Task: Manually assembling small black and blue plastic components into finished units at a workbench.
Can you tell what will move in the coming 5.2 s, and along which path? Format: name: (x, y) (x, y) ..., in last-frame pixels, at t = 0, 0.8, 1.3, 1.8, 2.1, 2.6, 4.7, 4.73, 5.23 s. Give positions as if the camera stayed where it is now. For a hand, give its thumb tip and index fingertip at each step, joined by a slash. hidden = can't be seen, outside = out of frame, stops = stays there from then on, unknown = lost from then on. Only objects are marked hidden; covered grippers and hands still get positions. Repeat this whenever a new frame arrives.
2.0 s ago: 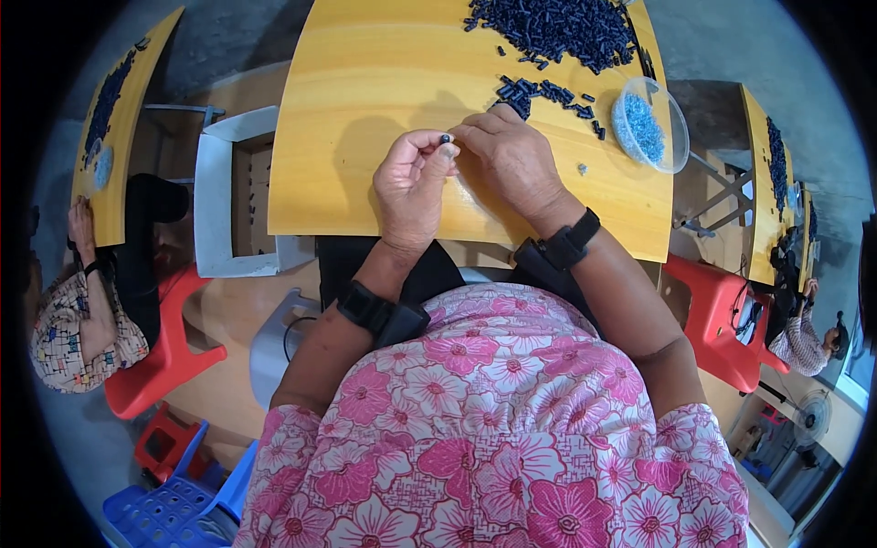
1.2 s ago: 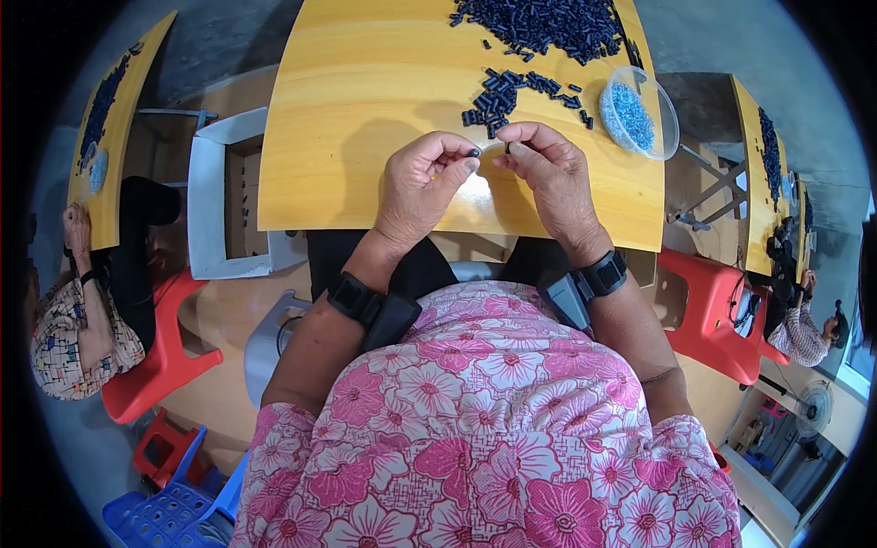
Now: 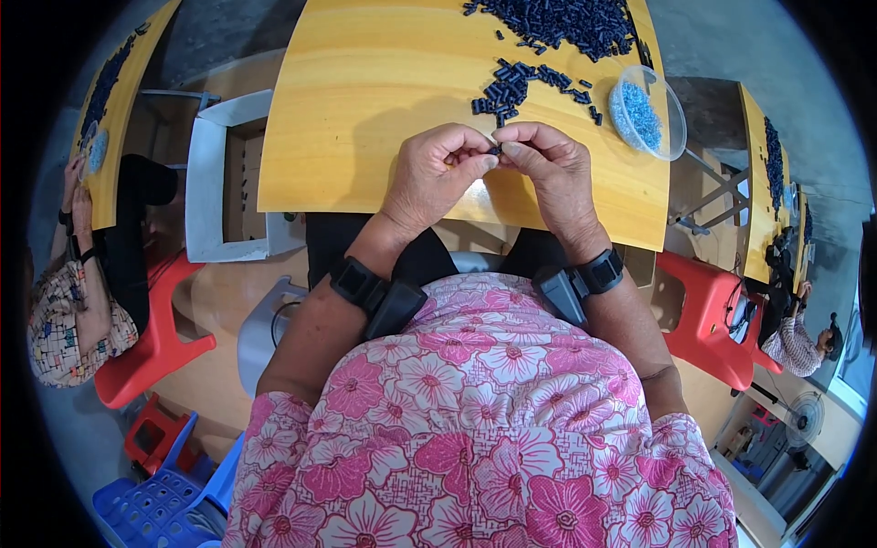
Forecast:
right hand: (507, 145)/(496, 135) (500, 149)/(493, 138) (503, 140)/(496, 134) (505, 140)/(497, 130) (508, 139)/(501, 130) (501, 139)/(496, 131) (507, 136)/(497, 137) (507, 136)/(496, 137) (500, 136)/(485, 156)

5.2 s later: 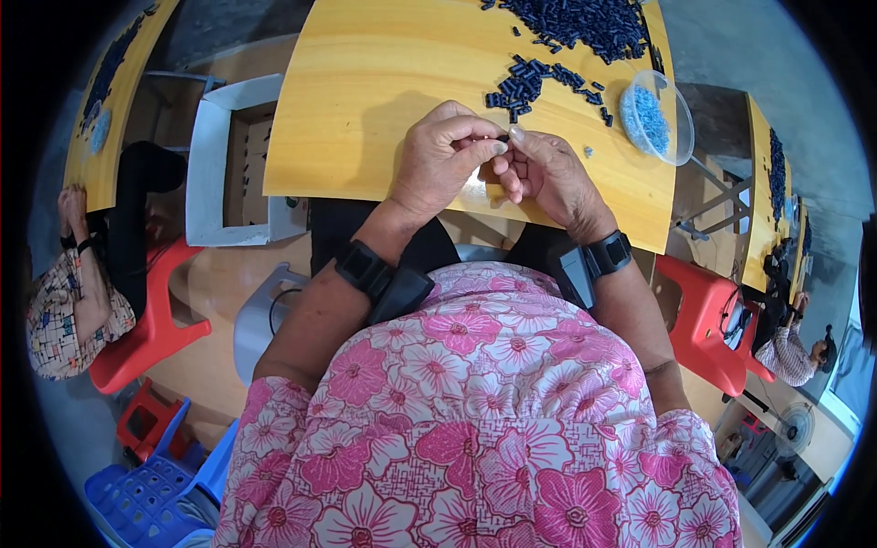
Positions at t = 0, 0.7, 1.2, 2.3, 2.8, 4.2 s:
left hand: (494, 146)/(496, 139) (493, 147)/(496, 141) (495, 150)/(499, 140) (517, 174)/(511, 141) (519, 170)/(517, 138) (491, 165)/(495, 159)
right hand: (513, 132)/(496, 151) (516, 136)/(506, 167) (516, 136)/(508, 168) (508, 166)/(501, 142) (510, 162)/(502, 146) (664, 198)/(666, 184)

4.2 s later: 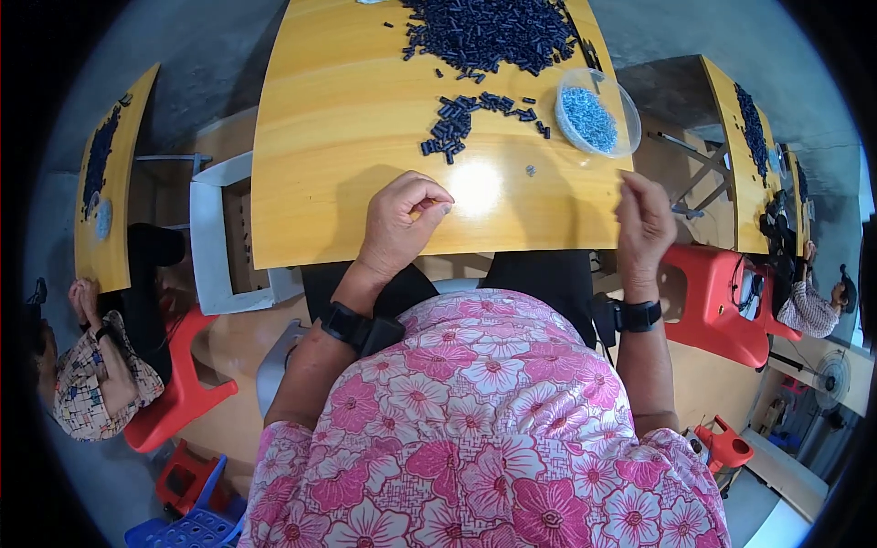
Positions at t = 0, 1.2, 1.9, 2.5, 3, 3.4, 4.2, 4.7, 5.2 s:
small black plastic tube: hidden (468, 181) (453, 189) (455, 189) (457, 192) (446, 198) stops
left hand: (442, 205)/(445, 200) (445, 192)/(446, 181) (447, 196)/(444, 191) (448, 199)/(445, 195) stops
right hand: (623, 192)/(621, 177) (469, 186)/(471, 178) (460, 195)/(451, 179) (461, 190)/(452, 184) (465, 189)/(455, 181) (456, 198)/(448, 194) (548, 191)/(544, 186) (546, 186)/(538, 179) (547, 185)/(542, 179)

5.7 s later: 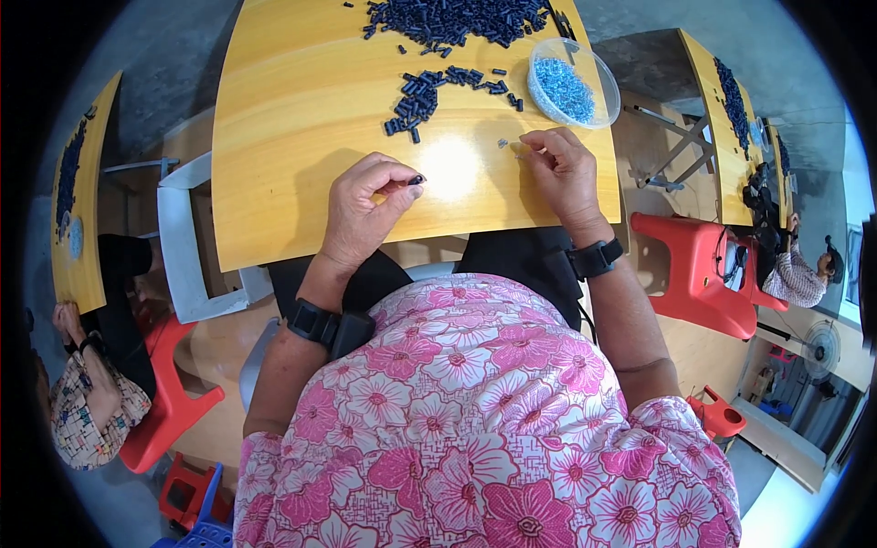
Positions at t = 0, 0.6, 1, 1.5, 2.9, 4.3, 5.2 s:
right hand: (528, 155)/(523, 144) (525, 163)/(519, 155) (528, 167)/(522, 163) (507, 161)/(497, 150) (430, 176)/(413, 170) (419, 183)/(403, 176) (494, 91)/(493, 89)

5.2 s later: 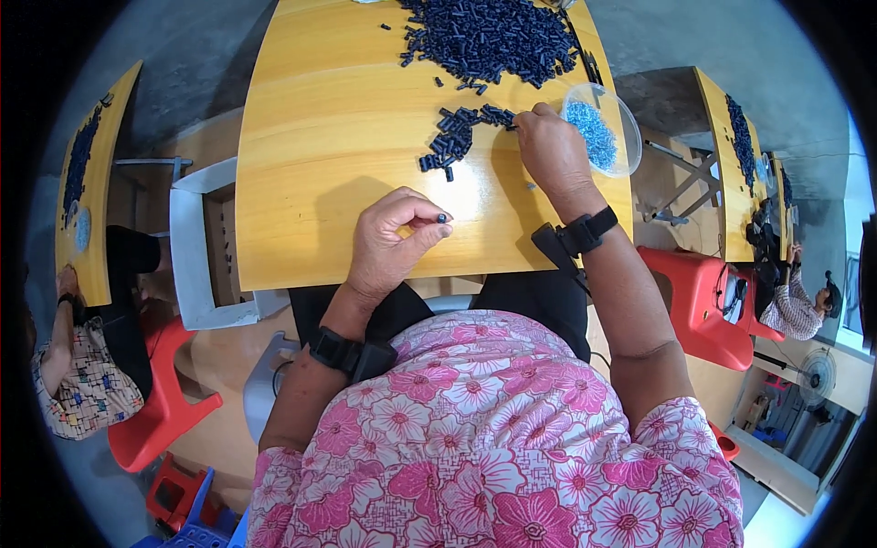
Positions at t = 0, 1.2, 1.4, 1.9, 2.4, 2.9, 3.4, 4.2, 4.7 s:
tiny dark insert: hidden hidden (483, 174) (462, 207) (463, 207) (462, 208) (460, 211) hidden hidden
right hand: (523, 129)/(522, 127) (504, 164)/(496, 158) (493, 175)/(487, 166) (471, 200)/(459, 199) (468, 199)/(455, 203) (466, 199)/(457, 206) (464, 207)/(458, 205) (472, 215)/(456, 211) (465, 215)/(449, 213)

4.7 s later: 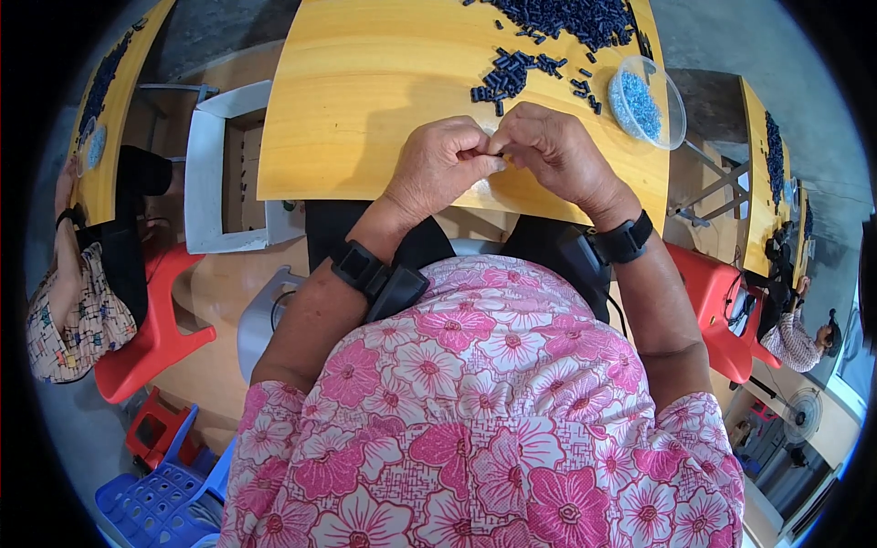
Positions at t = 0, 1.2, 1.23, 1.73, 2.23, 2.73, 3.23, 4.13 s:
left hand: (497, 167)/(482, 160) (492, 158)/(483, 157) (491, 157)/(482, 156) (485, 151)/(480, 152) (489, 151)/(477, 152) (488, 150)/(480, 150) (491, 153)/(490, 145) (489, 150)/(489, 142)
right hand: (510, 154)/(495, 148) (507, 153)/(493, 139) (508, 152)/(495, 137) (504, 170)/(483, 147) (505, 168)/(498, 129) (512, 135)/(502, 138) (506, 127)/(485, 134) (505, 127)/(490, 153)

